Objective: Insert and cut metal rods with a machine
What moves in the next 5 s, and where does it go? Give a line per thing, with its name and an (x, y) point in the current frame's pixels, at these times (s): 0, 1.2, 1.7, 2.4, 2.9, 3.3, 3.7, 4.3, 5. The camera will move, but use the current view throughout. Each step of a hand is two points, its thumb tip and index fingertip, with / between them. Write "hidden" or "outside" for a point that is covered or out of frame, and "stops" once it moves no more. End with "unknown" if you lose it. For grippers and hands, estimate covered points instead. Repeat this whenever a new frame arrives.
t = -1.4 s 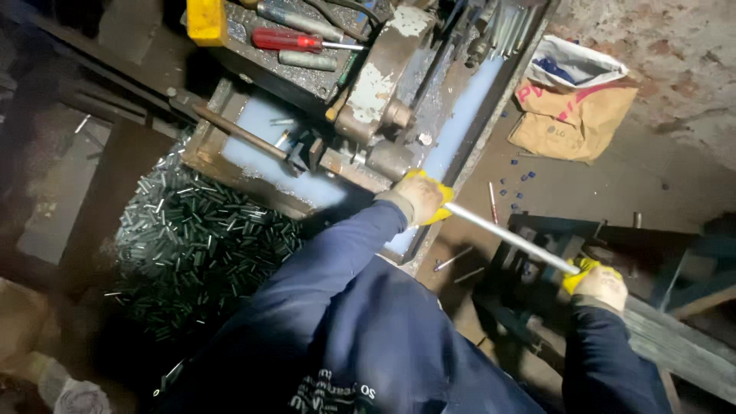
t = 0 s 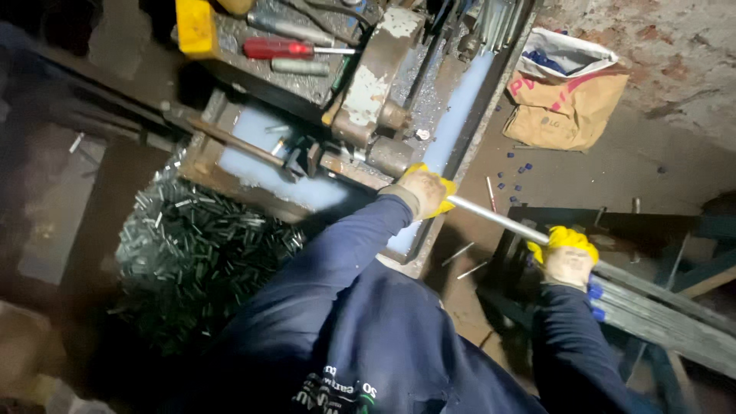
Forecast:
right hand: (527, 246)/(560, 240) (569, 249)/(580, 251) (547, 262)/(563, 252) (543, 251)/(558, 239) (544, 260)/(546, 256) (546, 254)/(556, 244) (558, 255)/(569, 244) (548, 260)/(568, 255) (546, 253)/(555, 237)

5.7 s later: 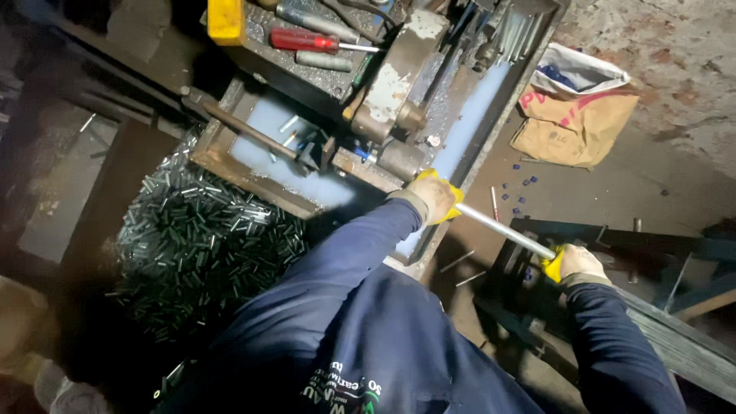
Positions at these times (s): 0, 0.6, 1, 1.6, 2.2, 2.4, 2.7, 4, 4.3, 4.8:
right hand: (549, 266)/(554, 260) (578, 272)/(587, 258) (551, 270)/(566, 267) (563, 288)/(574, 267) (540, 258)/(553, 253) (542, 270)/(546, 269) (547, 263)/(552, 261) (554, 269)/(566, 267) (554, 272)/(567, 256) (542, 262)/(554, 260)

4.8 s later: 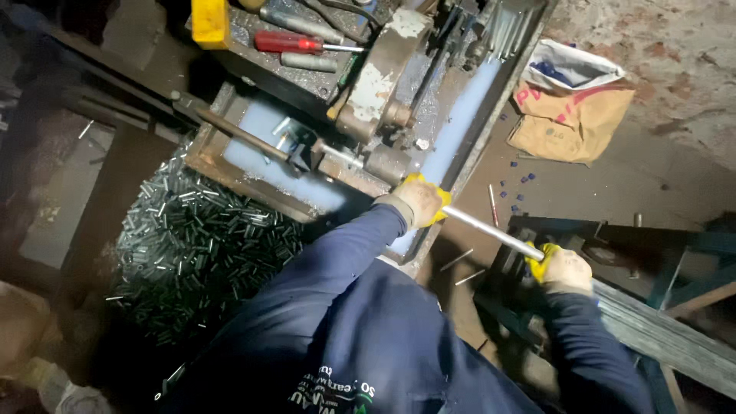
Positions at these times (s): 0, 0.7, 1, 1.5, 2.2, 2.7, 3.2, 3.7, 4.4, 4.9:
long silver metal rod: (514, 243) (511, 227) (518, 244) (515, 240) (512, 229) (517, 238) (514, 227) (518, 242) (515, 231) (519, 240)
left hand: (444, 209)/(435, 205) (457, 205)/(445, 198) (449, 214)/(441, 203) (454, 214)/(446, 204) stops
right hand: (535, 258)/(547, 255) (539, 253)/(546, 256) (565, 278)/(577, 269) (549, 272)/(561, 263) (534, 260)/(555, 250) (544, 264)/(549, 261) (542, 262)/(552, 256) (550, 265)/(560, 260) (550, 260)/(562, 257) (533, 252)/(553, 244)

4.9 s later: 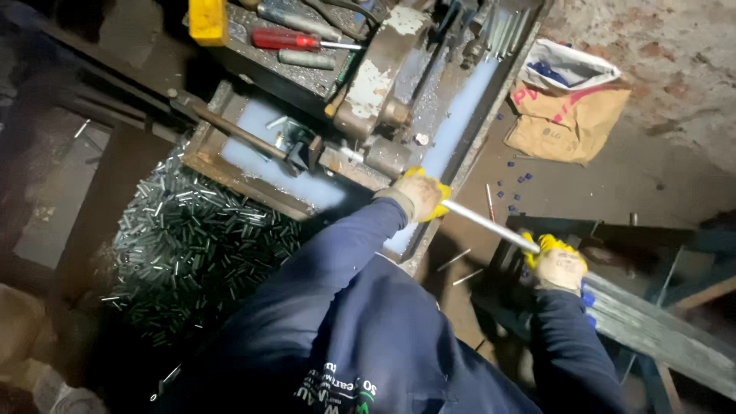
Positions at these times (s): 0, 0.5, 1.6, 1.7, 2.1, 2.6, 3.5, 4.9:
right hand: (527, 250)/(546, 243) (536, 256)/(542, 254) (534, 264)/(552, 261) (537, 261)/(550, 262) (542, 262)/(552, 256) (527, 250)/(543, 243) (538, 251)/(548, 249) (515, 251)/(547, 248)

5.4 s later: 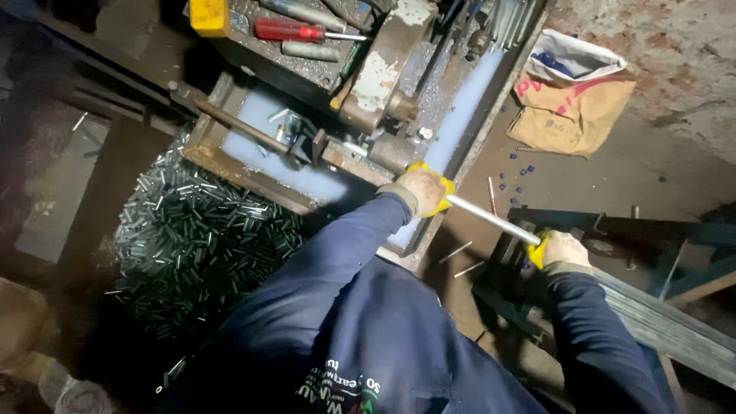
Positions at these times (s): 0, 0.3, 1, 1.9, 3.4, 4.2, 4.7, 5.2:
right hand: (535, 252)/(538, 248) (537, 247)/(542, 243) (537, 256)/(547, 248) (539, 249)/(550, 240) (553, 266)/(564, 263) (533, 249)/(537, 246) (522, 239)/(534, 234) (522, 244)/(534, 244)

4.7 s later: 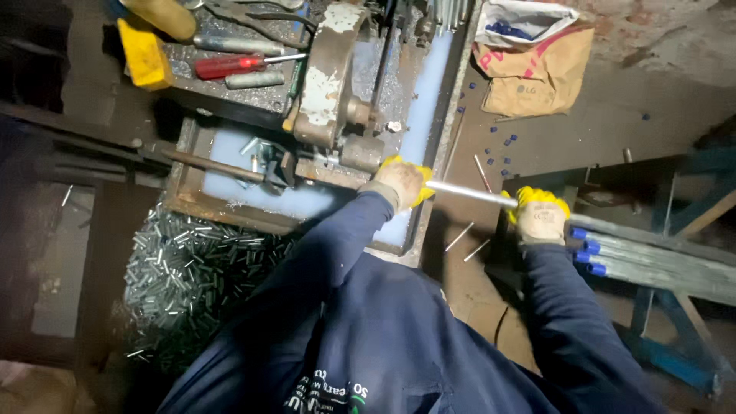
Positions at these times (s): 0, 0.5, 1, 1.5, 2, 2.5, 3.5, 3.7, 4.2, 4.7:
right hand: (514, 208)/(524, 201) (516, 213)/(528, 210) (529, 212)/(537, 203) (529, 226)/(539, 213) (530, 219)/(541, 215) (515, 214)/(534, 202) (523, 206)/(528, 196) (567, 220)/(572, 211) (530, 220)/(540, 216) (534, 218)/(544, 213)

